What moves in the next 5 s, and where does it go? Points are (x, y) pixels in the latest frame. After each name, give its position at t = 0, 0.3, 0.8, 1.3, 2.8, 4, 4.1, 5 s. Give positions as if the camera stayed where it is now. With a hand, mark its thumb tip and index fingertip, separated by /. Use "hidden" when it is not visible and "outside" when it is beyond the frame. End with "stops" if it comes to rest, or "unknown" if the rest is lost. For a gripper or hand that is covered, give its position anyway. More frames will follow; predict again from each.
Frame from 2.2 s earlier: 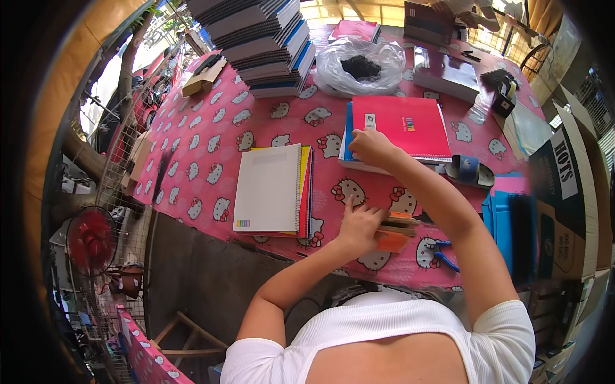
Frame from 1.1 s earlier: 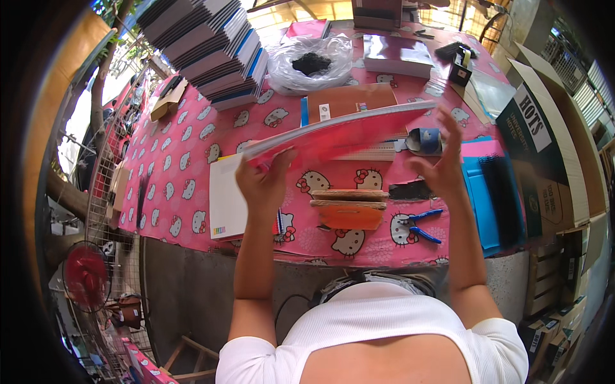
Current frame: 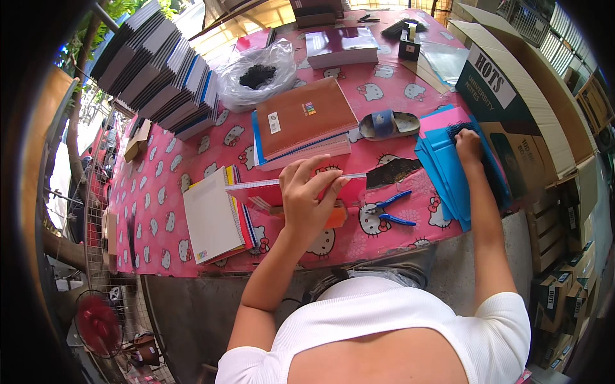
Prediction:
red-pink notebook: (283, 192) (283, 193) (295, 205) (301, 208) (281, 196) (278, 198) (277, 199) (312, 201)
blue slide sandal: (389, 125) (389, 125) (389, 125) (389, 125) (389, 125) (372, 159) (402, 144) (380, 146)
black spiral coil: hidden hidden (384, 201) hidden (421, 183) (401, 184) (399, 191) (396, 188)
left hand: (344, 177)/(338, 170) (349, 181)/(344, 171) (347, 219)/(351, 209) (354, 232)/(350, 220) (348, 194)/(344, 183) (346, 191)/(332, 188) (344, 198)/(328, 191) (335, 198)/(319, 187)
right hand: (453, 135)/(459, 134) (453, 141)/(459, 137) (383, 208)/(377, 195) (376, 221)/(369, 214) (361, 187)/(363, 179) (383, 170)/(371, 145) (387, 168)/(379, 137) (379, 173)/(370, 144)

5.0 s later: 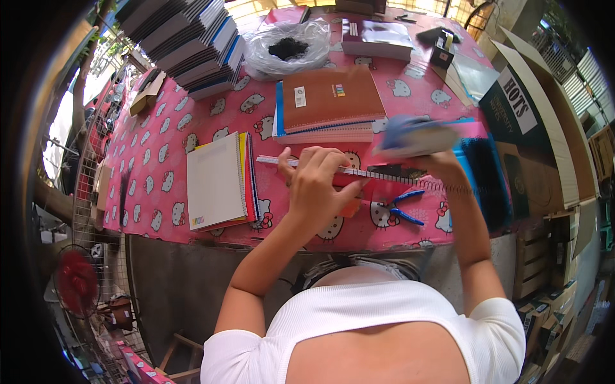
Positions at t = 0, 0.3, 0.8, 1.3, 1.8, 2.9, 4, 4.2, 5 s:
red-pink notebook: (336, 179) (335, 176) (347, 177) (339, 176) (343, 169) (299, 151) (236, 145) (204, 187) (213, 178)
blue slide sandal: (416, 137) (382, 146) (343, 136) (333, 112) (319, 116) (412, 113) stops
black spiral coil: (418, 182) (400, 178) (384, 163) (358, 163) (359, 155) (315, 143) hidden hidden (239, 172)
left hand: (359, 180)/(347, 165) (343, 174)/(325, 164) (323, 167)/(301, 155) (284, 158)/(270, 139) (274, 155)/(267, 136) (268, 171)/(243, 173) (169, 176)/(168, 186) (173, 214)/(174, 222) (300, 147)/(280, 124)
right hand: (406, 165)/(399, 134) (382, 166)/(374, 133) (362, 145)/(348, 118) (335, 143)/(321, 118) (328, 137)/(309, 107) (410, 217)/(418, 199) (400, 205)/(404, 191) (373, 166)/(374, 156) (300, 111)/(284, 102)

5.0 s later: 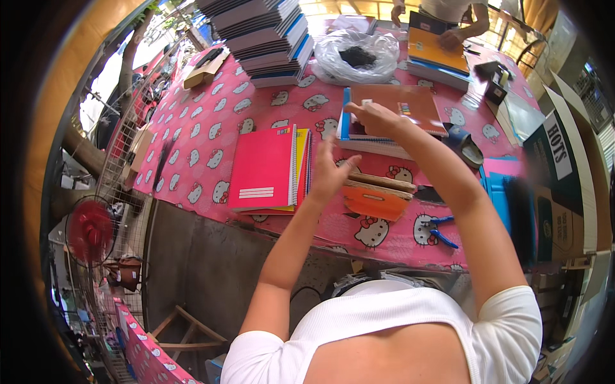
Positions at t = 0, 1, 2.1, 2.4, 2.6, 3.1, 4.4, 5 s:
brown notebook: (398, 109) (437, 177) (490, 180) (479, 194) (461, 194) (484, 192) (441, 173) (425, 158)
blue slide sandal: (464, 146) (464, 146) (464, 146) (464, 146) (464, 146) (464, 146) (464, 146) (483, 131)
black spiral coil: hidden hidden (485, 206) (489, 208) (491, 210) (496, 213) (487, 206) (450, 205)
left hand: (358, 158)/(343, 132) (403, 175)/(388, 135) (426, 190)/(424, 180) (413, 218)/(421, 209) (409, 222)/(418, 213) (422, 198)/(425, 182) (414, 191)/(413, 182) (409, 195)/(402, 183)
right hand: (361, 124)/(347, 113) (408, 211)/(407, 197) (452, 198)/(452, 182) (441, 217)/(436, 209) (437, 218)/(432, 212) (447, 205)/(442, 196) (425, 192)/(433, 187) (471, 141)/(472, 129)

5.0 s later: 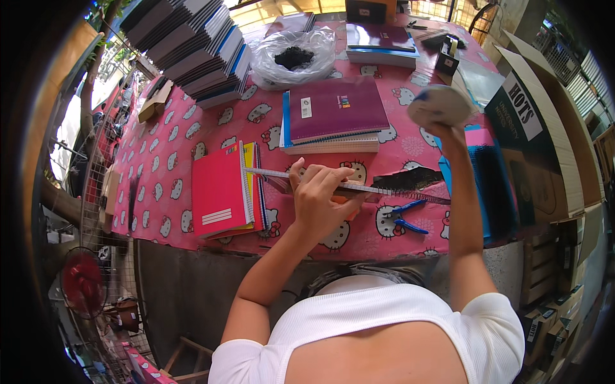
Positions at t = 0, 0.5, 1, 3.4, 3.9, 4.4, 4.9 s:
brown notebook: (293, 182) (298, 178) (336, 180) (323, 184) (323, 175) stops
blue slide sandal: (440, 108) (430, 156) (394, 156) (332, 125) (291, 141) (273, 140) (290, 137)
black spiral coil: (408, 195) (416, 187) (414, 181) (371, 168) (346, 159) (342, 161) (340, 170)
left hand: (362, 191)/(351, 181) (363, 186)/(352, 178) (361, 182)/(350, 161) (300, 172)/(271, 158) (281, 167)/(250, 153) (263, 169)/(249, 153) (265, 165)/(259, 151)
right hand: (427, 121)/(428, 107) (412, 172)/(402, 142) (397, 174)/(382, 146) (335, 154)/(316, 129) (318, 156)/(294, 135) (298, 155)/(278, 132) (302, 159)/(282, 137)

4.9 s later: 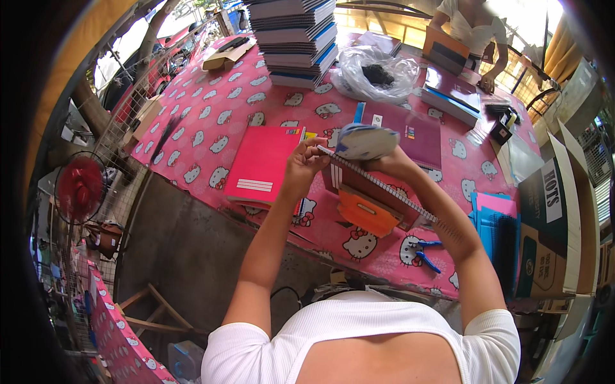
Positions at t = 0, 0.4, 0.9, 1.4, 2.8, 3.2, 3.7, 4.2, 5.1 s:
brown notebook: (377, 190) (375, 191) (378, 189) (399, 165) (246, 145) (277, 170) stops
yellow-orange notebook: hidden hidden hidden hidden hidden hidden hidden (371, 149) (288, 113)
blue notebook: hidden hidden hidden hidden hidden (355, 127) (355, 127) (356, 119) (362, 145)
blue slide sandal: (366, 142) (363, 137) (466, 166) (461, 175) stops
orange notebook holder stand: (368, 212) (368, 212) (368, 212) (368, 212) (372, 200) (374, 219) (386, 223) (350, 215) (350, 215)
black spiral coil: (389, 189) (388, 186) (389, 183) (423, 184) hidden (306, 177) stops
left hand: (326, 157)/(326, 143) (321, 161)/(320, 143) (325, 148)/(327, 141) (383, 214)/(381, 202) (246, 59)/(245, 70) (315, 156)/(303, 135) (374, 226)/(381, 201) (362, 160)/(364, 150) (211, 107)/(206, 105)
right hand: (362, 166)/(351, 140) (361, 161)/(351, 134) (457, 194)/(469, 178) (422, 261)/(432, 244) (387, 211)/(394, 185) (396, 191)/(391, 176) (365, 160)/(361, 153) (369, 141)/(369, 129) (382, 165)/(385, 142)

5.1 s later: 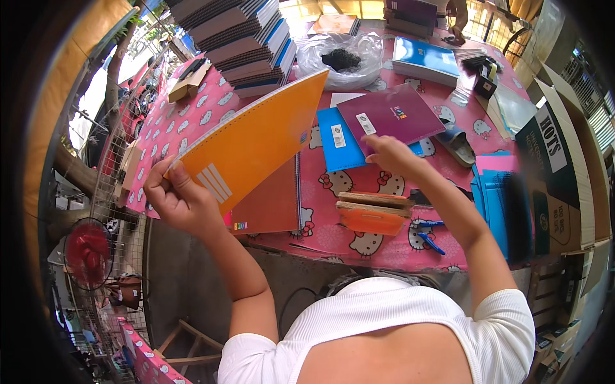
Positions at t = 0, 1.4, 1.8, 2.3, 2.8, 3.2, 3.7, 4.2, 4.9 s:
yellow-orange notebook: (252, 139) (363, 191) (355, 190) (350, 191) (351, 188) (349, 190) (354, 194) (358, 193) (361, 199)
black spiral coil: hidden hidden hidden hidden hidden hidden (465, 211) (462, 210) (466, 237)
left hand: (172, 161)/(168, 159) (422, 187)/(422, 180) (422, 194)/(419, 188) (436, 203)/(429, 197) (438, 204)/(430, 198) (439, 210)/(432, 202) (432, 205)/(426, 197) (425, 205)/(423, 198) (414, 220)/(418, 215)
right hand: (370, 154)/(367, 129) (496, 194)/(503, 192) (473, 188)/(473, 171) (451, 191)/(453, 188) (453, 190)/(450, 184) (450, 207)/(444, 196) (449, 213)/(443, 193) (447, 208)/(448, 193) (449, 162)/(452, 156)

